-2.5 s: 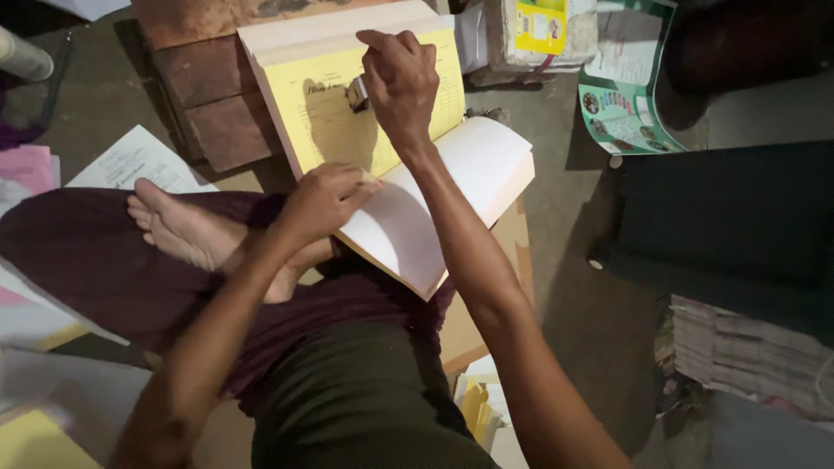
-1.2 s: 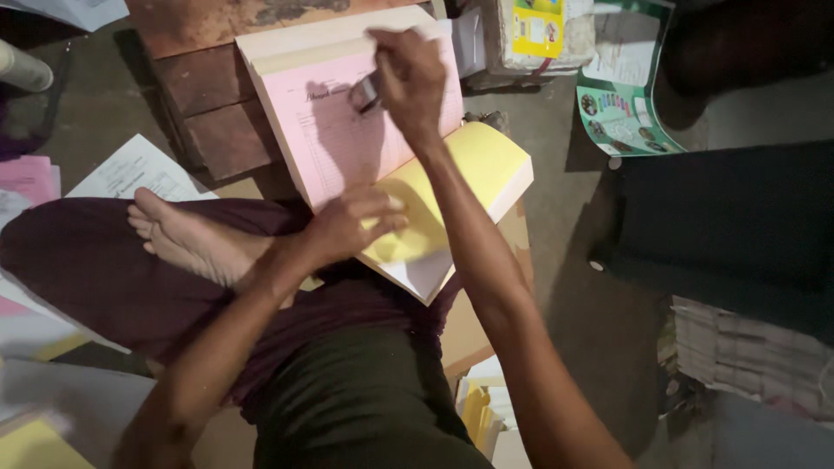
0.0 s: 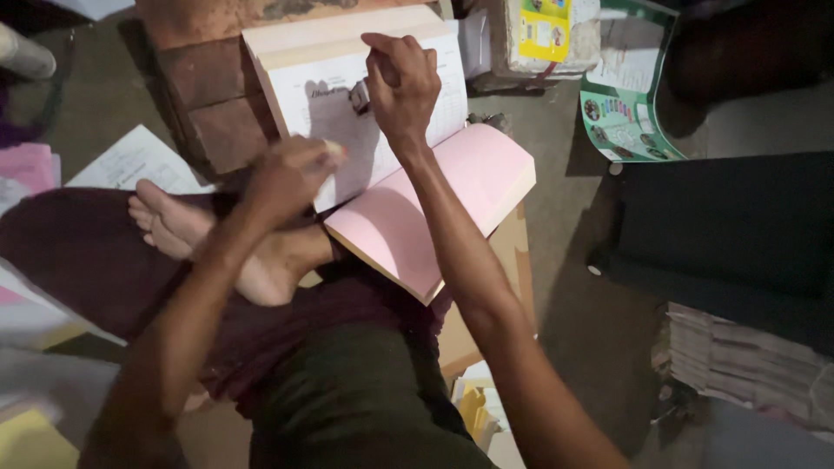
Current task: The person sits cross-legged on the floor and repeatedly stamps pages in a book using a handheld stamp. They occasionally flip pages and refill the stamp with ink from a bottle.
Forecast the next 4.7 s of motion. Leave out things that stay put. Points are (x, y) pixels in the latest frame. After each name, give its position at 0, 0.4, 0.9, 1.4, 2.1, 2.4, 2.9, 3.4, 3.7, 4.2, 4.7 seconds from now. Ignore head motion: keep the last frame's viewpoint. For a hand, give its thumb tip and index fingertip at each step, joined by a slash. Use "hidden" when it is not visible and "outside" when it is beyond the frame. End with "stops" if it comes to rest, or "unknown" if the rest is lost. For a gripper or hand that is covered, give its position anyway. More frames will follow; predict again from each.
metal numbering stamp: (364, 94) (391, 68) (374, 88) (366, 95) (372, 84) (359, 104) (357, 102) (362, 104) (391, 68) (395, 64) (395, 62)
left hand: (338, 162)/(341, 153) (351, 158)/(352, 159) (304, 112)/(289, 88) (313, 128)/(296, 96) (310, 118)/(301, 104) (339, 157)/(325, 134) (341, 159)/(328, 139) (335, 149)/(330, 133) (349, 158)/(355, 154) (347, 159)/(350, 149) (351, 157)/(360, 151)
right hand: (371, 61)/(368, 49) (412, 22)/(411, 9) (391, 37)/(389, 28) (372, 57)/(371, 48) (391, 29)/(389, 21) (365, 67)/(364, 58) (364, 63)/(364, 56) (369, 63)/(372, 60) (412, 16)/(412, 10) (419, 6)/(418, 1) (420, 4)/(418, 0)

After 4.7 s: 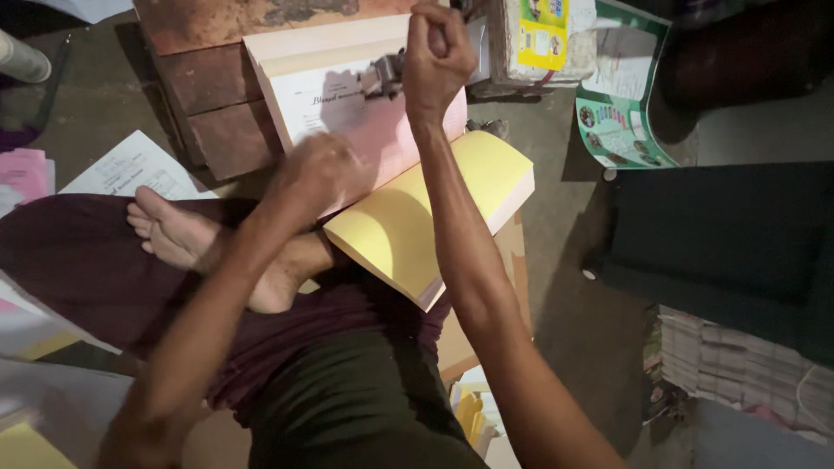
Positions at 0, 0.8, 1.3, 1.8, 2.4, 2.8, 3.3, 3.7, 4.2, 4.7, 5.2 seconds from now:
metal numbering stamp: (387, 74) (356, 106) (352, 111) (352, 114) (364, 92) (355, 101) (359, 104) (358, 106) (353, 108) (357, 104) (363, 92)
left hand: (344, 168)/(353, 162) (304, 135)/(281, 101) (300, 139)/(281, 104) (300, 143)/(278, 99) (305, 124)/(294, 105) (307, 141)/(293, 95) (319, 134)/(302, 98) (347, 179)/(342, 168) (345, 186)/(336, 177) (349, 188)/(351, 181) (355, 187)/(354, 184)
right hand: (411, 18)/(409, 15) (360, 72)/(362, 69) (358, 81)/(360, 76) (357, 79)/(359, 78) (385, 39)/(389, 36) (365, 63)/(367, 64) (366, 65)/(369, 67) (362, 61)/(367, 61) (363, 64)/(365, 67) (369, 57)/(370, 59) (376, 47)/(378, 47)

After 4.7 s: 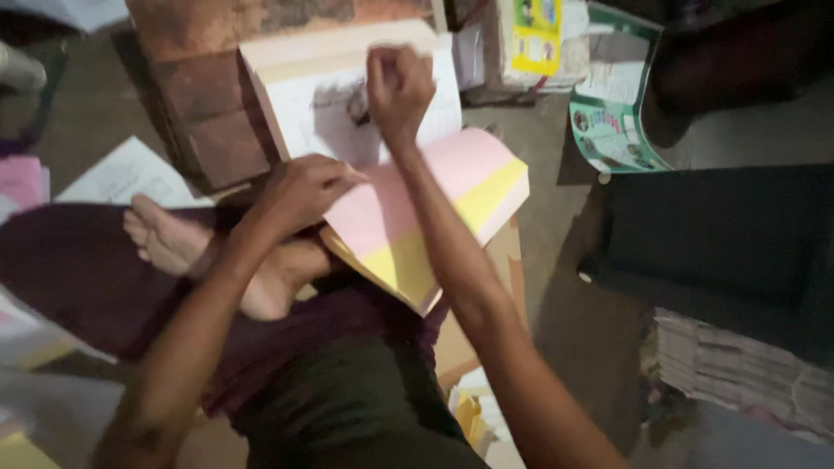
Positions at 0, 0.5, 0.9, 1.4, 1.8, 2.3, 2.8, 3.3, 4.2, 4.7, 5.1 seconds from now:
metal numbering stamp: (362, 103) (368, 91) (387, 82) (387, 77) (367, 96) (366, 102) (365, 101) (360, 104) (359, 101) (358, 107) (356, 107)
left hand: (352, 186)/(353, 180) (358, 186)/(357, 183) (359, 188)/(360, 190) (359, 170)/(365, 171) (308, 122)/(299, 123) (304, 127)/(297, 117) (305, 126)/(290, 103) (292, 117)/(283, 117) (311, 133)/(297, 86) (320, 141)/(299, 112) (350, 188)/(347, 176)
right hand: (375, 56)/(376, 58) (382, 46)/(384, 46) (416, 20)/(414, 16) (416, 21)/(414, 16) (390, 39)/(389, 39) (384, 48)/(385, 47) (377, 45)/(379, 44) (375, 52)/(377, 51) (365, 66)/(367, 64) (368, 67)/(369, 65) (370, 61)/(370, 62)

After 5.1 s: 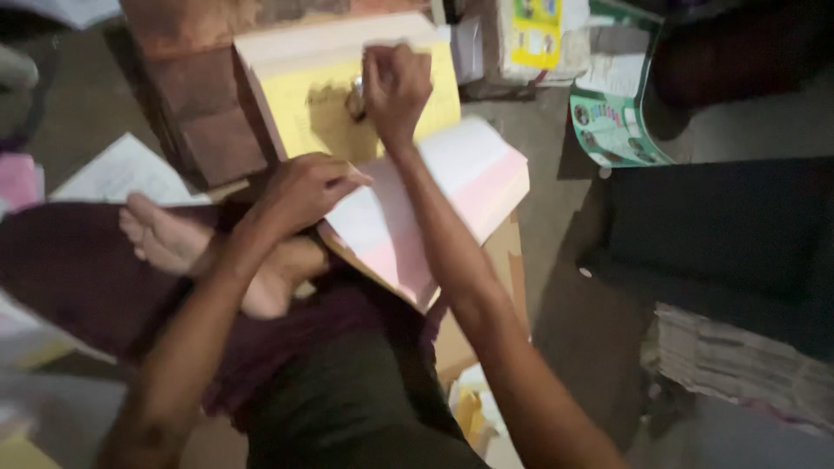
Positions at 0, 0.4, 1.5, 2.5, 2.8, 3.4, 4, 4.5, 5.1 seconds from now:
metal numbering stamp: (360, 98) (383, 82) (429, 71) (408, 118) (404, 121) (413, 72) (368, 93) (436, 80) (436, 60)
pair of pink and yellow form sheets: hidden hidden (370, 127) (367, 123) (379, 124) (385, 139) (388, 148) (390, 140) (378, 129)
left hand: (354, 180)/(350, 168) (347, 167)/(352, 165) (292, 118)/(275, 86) (309, 129)/(284, 98) (321, 164)/(326, 141) (361, 178)/(359, 180) (362, 200)/(364, 192) (343, 172)/(341, 168) (300, 138)/(289, 118)
right hand: (375, 51)/(375, 51) (409, 18)/(408, 21) (472, 23)/(474, 19) (427, 78)/(428, 74) (424, 92)/(424, 84) (451, 38)/(448, 23) (376, 53)/(376, 42) (474, 36)/(477, 29) outside/(472, 2)

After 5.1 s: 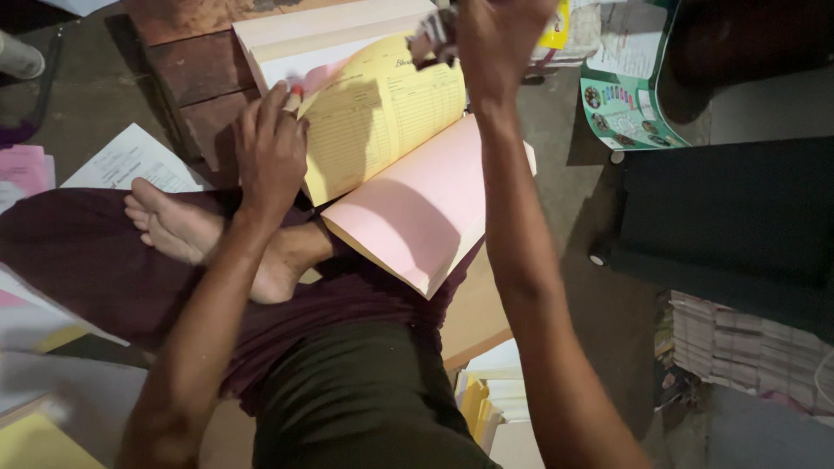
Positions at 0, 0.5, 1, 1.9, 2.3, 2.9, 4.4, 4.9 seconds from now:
metal numbering stamp: (437, 38) outside outside outside outside outside hidden hidden
thick book of white, yellow and pink forms: (388, 164) (394, 162) (397, 172) (385, 173) (397, 174) stops
pair of pink and yellow form sheets: (382, 115) (377, 119) (371, 122) (399, 185) (430, 120) (497, 34) hidden hidden
loose yellow form sheet with pink copy: hidden hidden hidden hidden hidden hidden (387, 112) (386, 156)
left hand: (304, 126)/(293, 106) (302, 132)/(299, 124) (318, 134)/(294, 109) (352, 228)/(305, 168) (371, 227)/(305, 165) (328, 153)/(329, 146) (318, 128)/(318, 115) (349, 193)/(332, 156)
right hand: outside outside outside (470, 128)/(439, 122) (495, 76)/(491, 63) (604, 8)/outside (449, 128)/(476, 137) (427, 120)/(406, 85)

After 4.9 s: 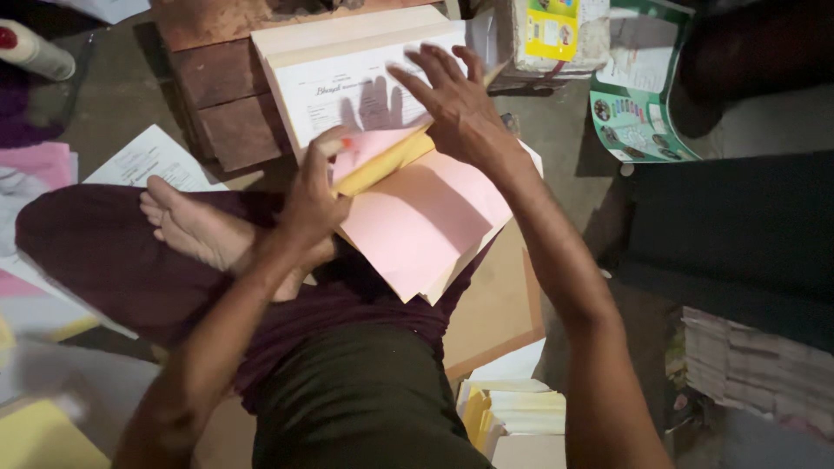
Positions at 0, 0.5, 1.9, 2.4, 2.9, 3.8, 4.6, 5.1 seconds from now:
metal numbering stamp: hidden hidden hidden (508, 29) (515, 119) (430, 103) (377, 85) (403, 101)
thick book of white, yellow and pink forms: (396, 167) (403, 165) (400, 168) (394, 147) (393, 153) (394, 169) stops
loose yellow form sheet with pink copy: (391, 152) (440, 93) (94, 228) stops
left hand: (352, 182)/(337, 144) (365, 212)/(309, 150) (388, 269)/(390, 264) (298, 106)/(284, 74) (358, 190)/(362, 169) (312, 114)/(267, 60) (309, 111)/(267, 57) (301, 106)/(267, 53)
right hand: (430, 111)/(409, 76) (507, 57)/(488, 57) unknown

